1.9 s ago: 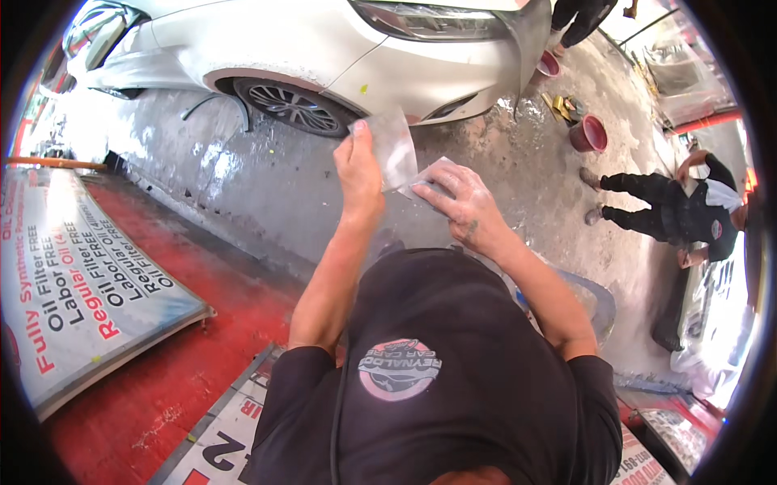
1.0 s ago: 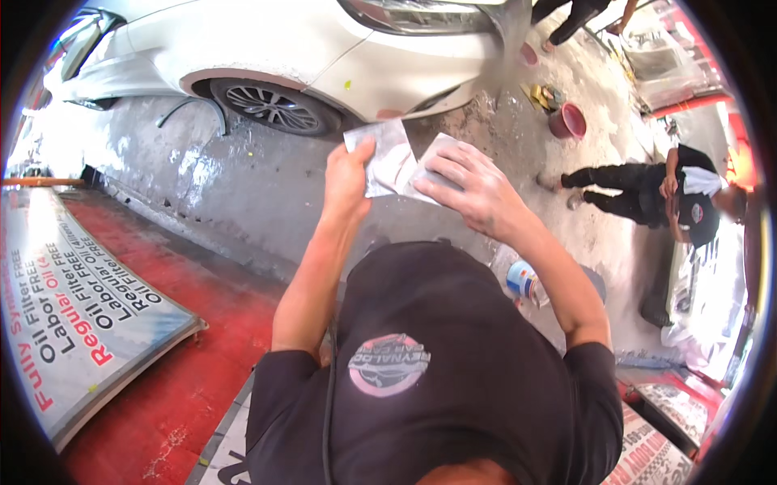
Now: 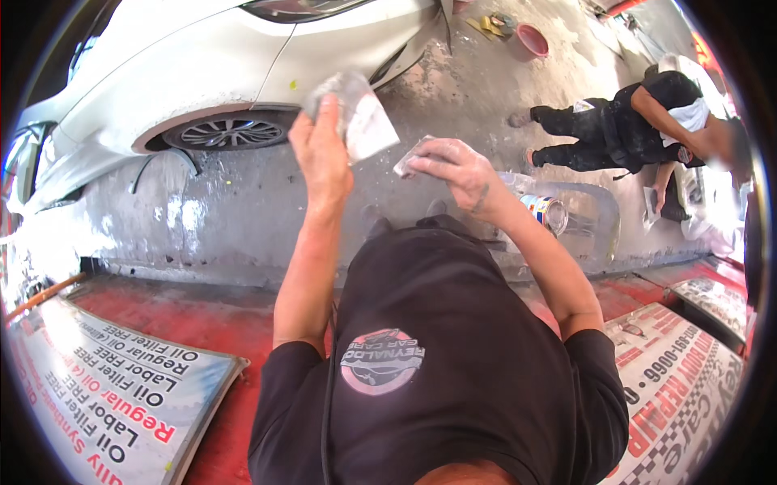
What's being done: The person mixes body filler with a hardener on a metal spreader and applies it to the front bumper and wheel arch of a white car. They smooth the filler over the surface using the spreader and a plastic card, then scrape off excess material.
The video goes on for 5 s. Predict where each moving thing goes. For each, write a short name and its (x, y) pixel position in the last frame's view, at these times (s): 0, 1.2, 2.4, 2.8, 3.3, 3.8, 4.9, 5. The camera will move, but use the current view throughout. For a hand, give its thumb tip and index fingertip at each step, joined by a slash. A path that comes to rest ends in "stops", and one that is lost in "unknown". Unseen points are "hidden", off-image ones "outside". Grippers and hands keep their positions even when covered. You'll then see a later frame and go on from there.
square metal spreader: (356, 115) (355, 144) (265, 164) (294, 168) (280, 174) (275, 177) (265, 175) (277, 179)
square metal spreader: (414, 156) (441, 181) (318, 178) (311, 173) (303, 193) (308, 194) (328, 142) (281, 160)
left hand: (328, 99)/(339, 88) (318, 136)/(340, 124) (226, 145)/(252, 137) (269, 160)/(286, 144) (263, 159)/(276, 150) (260, 162)/(275, 152) (230, 162)/(256, 151) (237, 158)/(263, 151)
right hand: (448, 178)/(414, 159) (475, 192)/(448, 180) (355, 195)/(309, 188) (350, 191)/(305, 177) (343, 202)/(295, 193) (341, 213)/(301, 207) (364, 165)/(315, 145) (329, 172)/(282, 159)

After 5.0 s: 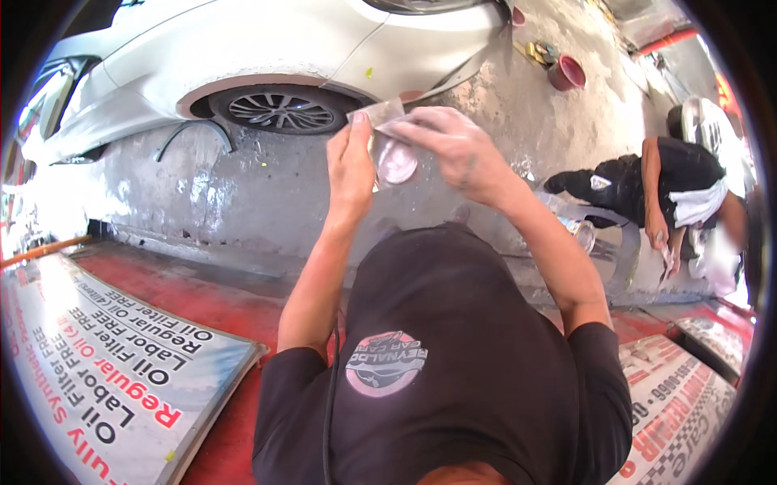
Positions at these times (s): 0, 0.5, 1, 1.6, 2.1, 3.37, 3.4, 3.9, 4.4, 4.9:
square metal spreader: (385, 145) (360, 139) (374, 154) (372, 144) (361, 139) (339, 120) (335, 119) (363, 146) (366, 145) (357, 152)
square metal spreader: (398, 126) (412, 167) (422, 152) (411, 164) (418, 165) (404, 161) (405, 155) (423, 157) (396, 155) (401, 169)
left hand: (349, 113)/(373, 115) (326, 114)/(347, 114) (345, 137)/(363, 126) (359, 132)/(375, 128) (335, 118)/(350, 111) (304, 111)/(326, 107) (299, 108)/(320, 102) (331, 137)/(348, 124) (349, 134)/(366, 128) (334, 131)/(350, 129)
right hand: (442, 149)/(404, 124) (442, 188)/(405, 176) (448, 178)/(415, 161) (437, 189)/(404, 175) (447, 186)/(411, 174) (439, 176)/(405, 164) (443, 168)/(411, 152) (450, 174)/(414, 161) (433, 181)/(395, 170) (437, 192)/(399, 181)

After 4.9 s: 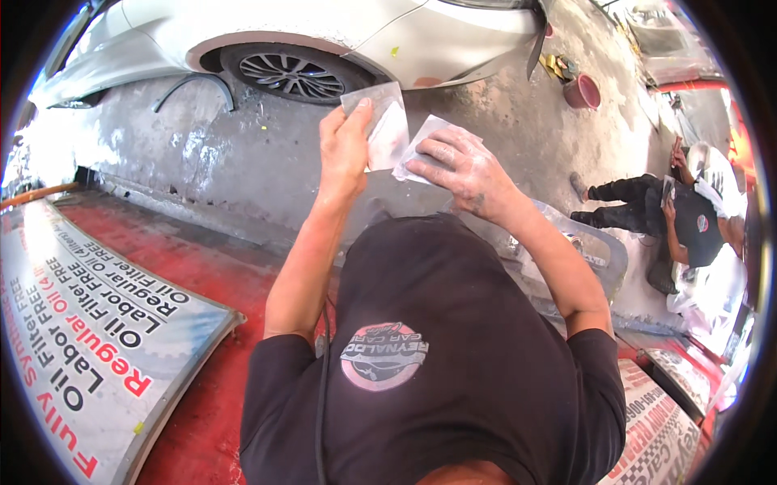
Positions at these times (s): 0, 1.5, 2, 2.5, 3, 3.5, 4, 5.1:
square metal spreader: (380, 125) (364, 104) (396, 136) (343, 102) (359, 136) (346, 133) (376, 145) (380, 163)
square metal spreader: (422, 150) (435, 118) (412, 115) (415, 158) (413, 135) (381, 154) (430, 137) (430, 175)
left hand: (361, 98)/(378, 100) (333, 90)/(356, 86) (364, 104)/(392, 109) (304, 95)/(336, 92) (320, 121)/(342, 107) (311, 115)/(343, 120) (347, 134)/(360, 120) (362, 158)/(374, 144)
right hand: (453, 180)/(419, 162) (469, 152)/(444, 122) (457, 143)/(426, 116) (449, 174)/(415, 158) (442, 161)/(407, 145) (413, 175)/(369, 163) (474, 155)/(447, 134) (465, 184)/(434, 189)

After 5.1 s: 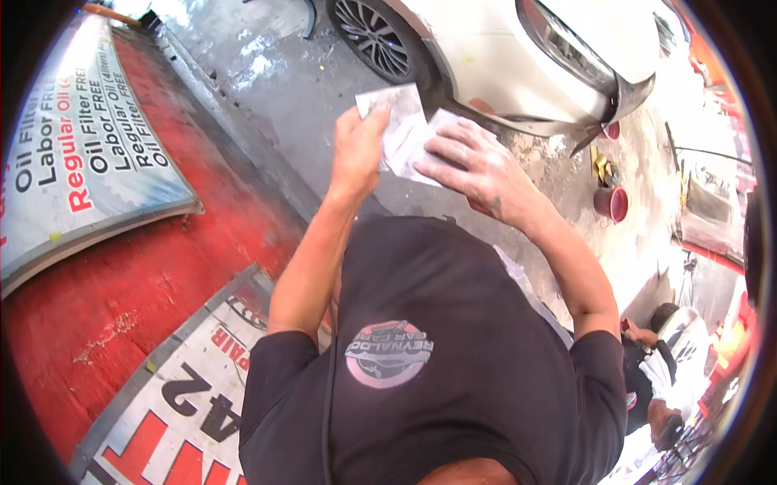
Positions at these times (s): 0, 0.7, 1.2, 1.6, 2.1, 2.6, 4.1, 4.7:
square metal spreader: (395, 121) (319, 59) (311, 49) (308, 69) (308, 75) (283, 65) (326, 87) (320, 132)
square metal spreader: (431, 148) (374, 61) (378, 34) (326, 85) (317, 72) (285, 44) (348, 39) (303, 101)
left hand: (383, 108)/(399, 105) (300, 44)/(317, 40) (284, 34)/(312, 31) (286, 51)/(308, 54) (285, 62)/(302, 57) (251, 41)/(280, 40) (303, 79)/(316, 72) (294, 132)/(300, 126)
right hand: (458, 176)/(427, 160) (405, 89)/(372, 58) (401, 64)/(368, 35) (340, 113)/(309, 94) (354, 102)/(313, 75) (321, 58)/(292, 40) (356, 44)/(352, 43) (452, 56)/(438, 50)

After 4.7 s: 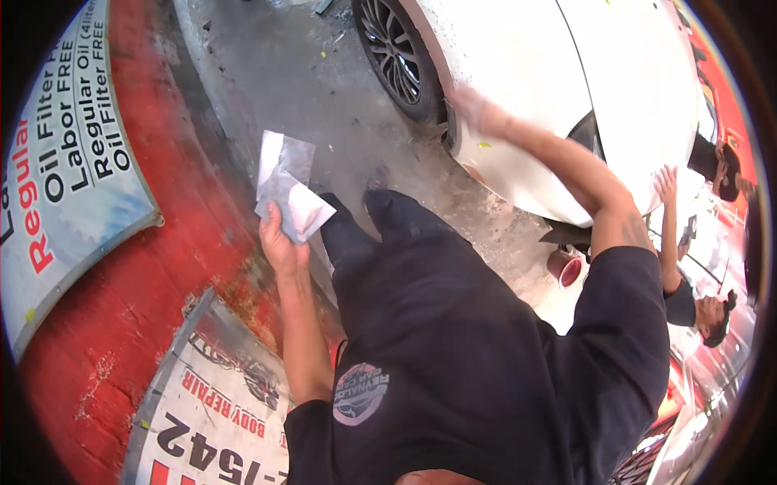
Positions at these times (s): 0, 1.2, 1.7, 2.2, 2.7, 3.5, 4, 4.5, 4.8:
square metal spreader: (297, 206) (330, 125) (368, 77) (367, 84) (396, 79) (308, 57) (174, 47) (133, 36) (140, 15)
square metal spreader: (285, 159) (433, 49) (425, 109) (487, 80) (478, 39) (428, 36) outside (167, 30) outside
left hand: (269, 204)/(277, 188) (284, 114)/(316, 97) (322, 68)/(363, 62) (329, 83)/(343, 64) (335, 70)/(367, 50) (269, 57)/(289, 43) (140, 57)/(168, 38) (102, 48)/(124, 39) (123, 16)/(139, 7)
right hand: (471, 121)/(460, 108) (443, 75)/(422, 57) (449, 134)/(424, 124) (516, 108)/(500, 90) (505, 71)/(470, 45) (466, 73)/(429, 41) (286, 8)/(229, 4) (191, 31)/(158, 33) outside

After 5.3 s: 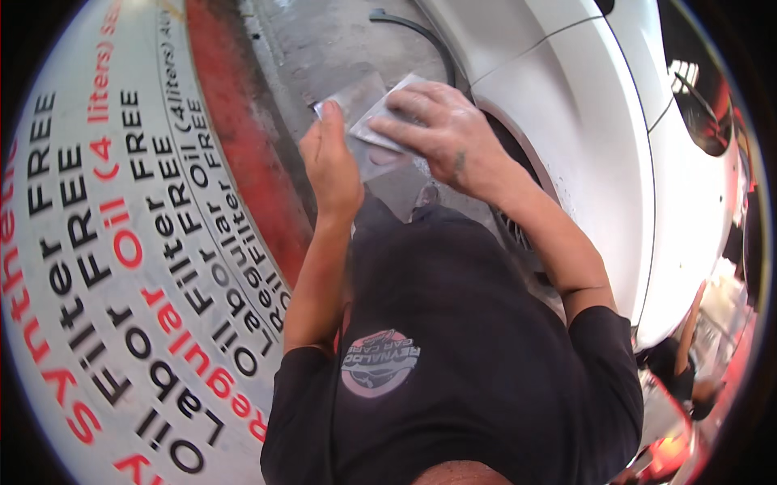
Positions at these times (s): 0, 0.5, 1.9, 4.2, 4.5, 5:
square metal spreader: (356, 121) (338, 3) outside (425, 78) stops
square metal spreader: (387, 116) (392, 67) (420, 34) (451, 111) (464, 108) (470, 105)
left hand: (323, 103)/(355, 99) outside outside (440, 76)/(439, 83) (434, 79)/(433, 85) (434, 80)/(433, 85)
right hand: (424, 136)/(387, 119) (411, 98)/(389, 66) (400, 51)/(417, 27) (450, 112)/(456, 113) (462, 108)/(468, 110) (463, 105)/(472, 109)

